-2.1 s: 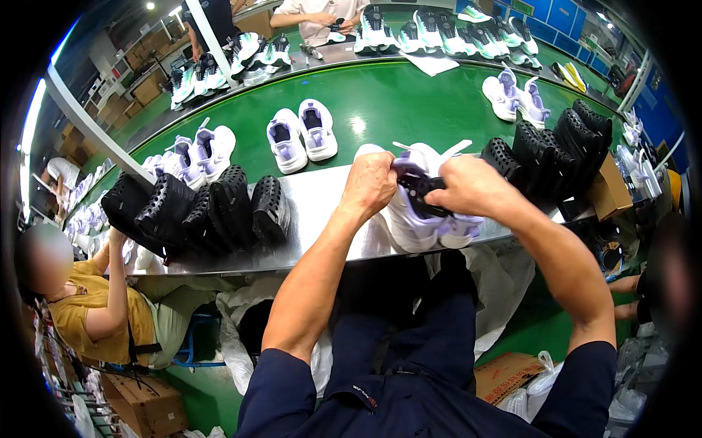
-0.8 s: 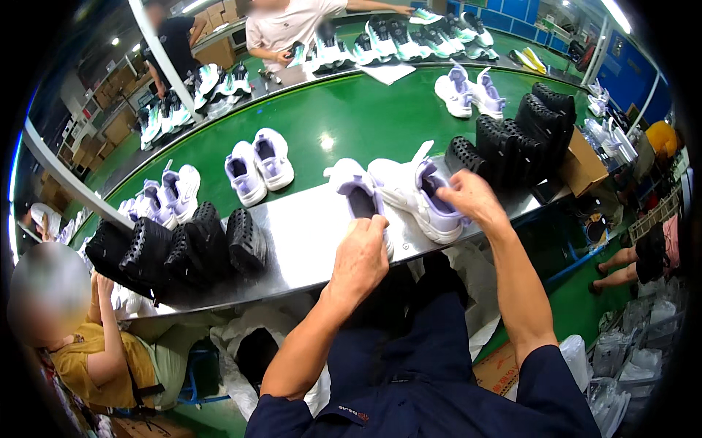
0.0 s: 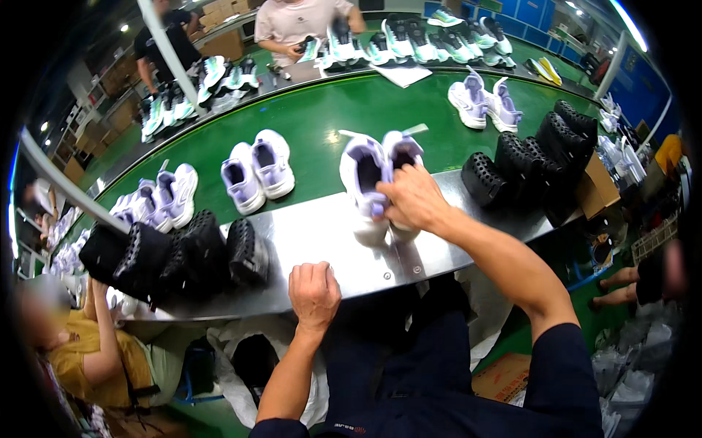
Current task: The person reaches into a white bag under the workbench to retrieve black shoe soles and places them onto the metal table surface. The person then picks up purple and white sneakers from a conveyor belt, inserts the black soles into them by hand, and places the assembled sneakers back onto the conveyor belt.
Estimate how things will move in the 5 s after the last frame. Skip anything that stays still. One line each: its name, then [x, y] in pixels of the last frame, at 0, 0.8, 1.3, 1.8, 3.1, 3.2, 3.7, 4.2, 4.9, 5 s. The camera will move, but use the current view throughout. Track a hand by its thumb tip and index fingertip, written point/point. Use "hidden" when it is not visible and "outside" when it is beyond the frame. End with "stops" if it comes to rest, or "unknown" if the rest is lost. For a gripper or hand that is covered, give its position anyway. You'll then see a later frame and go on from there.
purple and white sneaker: [365, 181] [316, 158] stops
purple and white sneaker: [404, 173] [352, 147] stops
purple and white sneaker: [468, 102] [471, 104] [402, 120] [401, 161] [406, 221] stops
purple and white sneaker: [502, 107] [501, 111] [437, 126] [460, 184] [445, 231] [450, 232] [470, 217] [458, 207] stops
black perforated insole: [367, 173] [324, 160] [324, 160] hidden hidden hidden hidden hidden hidden hidden
black perforated insole: hidden hidden hidden hidden [472, 226] [473, 225] [461, 199] [455, 198] hidden hidden
left hand: [324, 272]/[323, 269] [333, 284]/[331, 277] [336, 286]/[337, 280] [353, 272]/[333, 249] [428, 188]/[416, 191] [433, 188]/[424, 191] [459, 211]/[430, 166] [459, 237]/[441, 202] [206, 270]/[183, 272] [200, 265]/[175, 266]
right hand: [378, 215]/[383, 197] [488, 103]/[497, 102] [429, 118]/[433, 119] [427, 175]/[437, 173] [496, 220]/[511, 222] [492, 221]/[505, 224] [477, 209]/[489, 200] [465, 201]/[470, 194] [469, 215]/[471, 212] [458, 229]/[458, 225]

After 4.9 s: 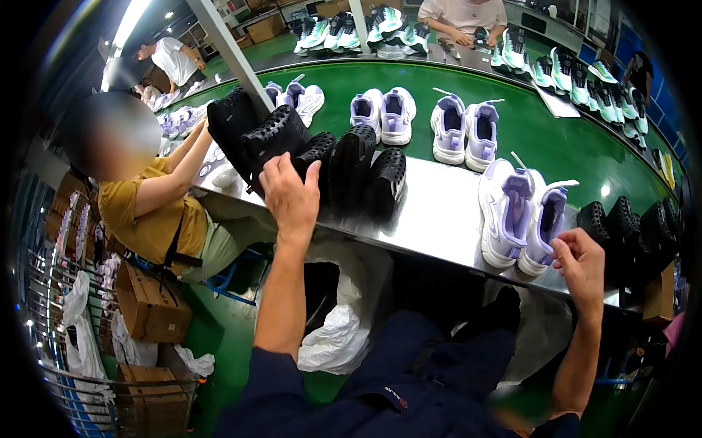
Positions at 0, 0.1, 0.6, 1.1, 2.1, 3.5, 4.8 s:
purple and white sneaker: [505, 214] [505, 214] [505, 214] [506, 218] [516, 224] [511, 147] [500, 225]
purple and white sneaker: [544, 224] [544, 224] [544, 224] [544, 224] [544, 224] [540, 161] [570, 235]
black perforated insole: [313, 157] [306, 154] [486, 266] [532, 238] [523, 223] hidden hidden
left hand: [315, 163]/[293, 154] [311, 158]/[288, 148] [483, 271]/[474, 235] [518, 183]/[505, 158] [514, 212]/[491, 180] [464, 242]/[470, 236] [485, 206]/[481, 203]
right hand: [555, 242]/[557, 242] [542, 245]/[544, 244] [488, 292]/[475, 272] [537, 260]/[557, 263] [536, 217]/[546, 213] [530, 153]/[534, 152] [514, 219]/[498, 196]

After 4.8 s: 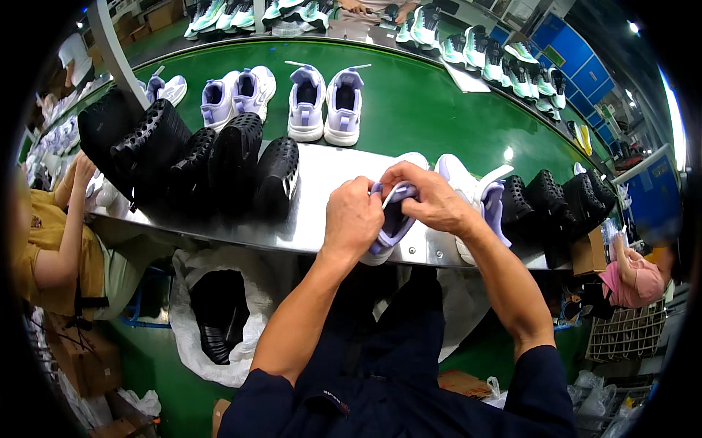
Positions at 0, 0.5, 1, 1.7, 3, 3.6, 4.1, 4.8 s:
purple and white sneaker: [393, 210] [398, 215] [394, 222] [410, 292] [376, 250] [385, 207] stops
purple and white sneaker: [478, 206] [478, 206] [478, 206] [478, 206] [478, 206] [469, 205] [439, 220] [441, 202]
left hand: [374, 192]/[368, 188] [405, 197]/[416, 183] [386, 236]/[347, 216] [349, 301]/[377, 255] [356, 244]/[339, 251] [359, 207]/[350, 194] [444, 209]/[431, 207] [464, 200]/[440, 205]
right hand: [408, 204]/[388, 179] [428, 171]/[418, 160] [425, 170]/[416, 179] [424, 333]/[431, 321] [386, 255]/[403, 236] [475, 217]/[492, 208] [475, 217]/[479, 194] [438, 223]/[446, 237]

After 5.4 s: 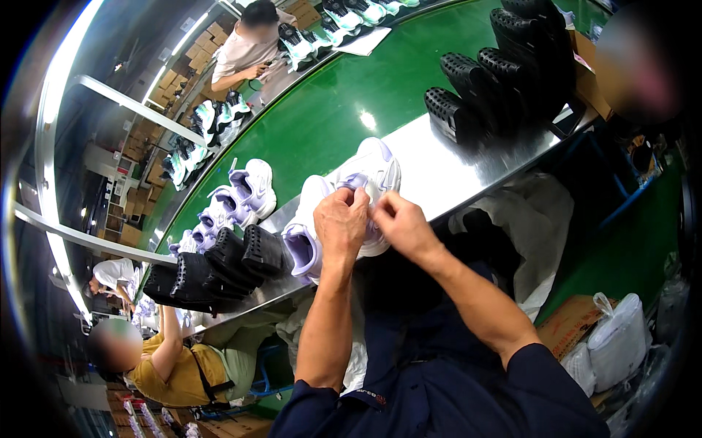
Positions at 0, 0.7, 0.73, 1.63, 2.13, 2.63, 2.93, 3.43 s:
purple and white sneaker: [308, 230] [308, 230] [308, 230] [308, 230] [313, 231] [316, 219] [303, 157] [266, 176]
purple and white sneaker: [372, 188] [367, 195] [367, 195] [363, 200] [344, 214] [334, 189] [323, 133] [283, 161]
left hand: [361, 189]/[356, 203] [346, 193]/[346, 208] [347, 193]/[346, 208] [339, 195]/[331, 186] [323, 265]/[311, 252] [325, 289]/[321, 285] [338, 322]/[337, 318] [362, 250]/[356, 237]
right hand: [370, 206]/[381, 215] [370, 181]/[378, 193] [370, 183]/[378, 195] [365, 203]/[378, 187] [359, 206]/[359, 192] [340, 237]/[338, 223] [321, 164]/[325, 150] [321, 140]/[321, 130]

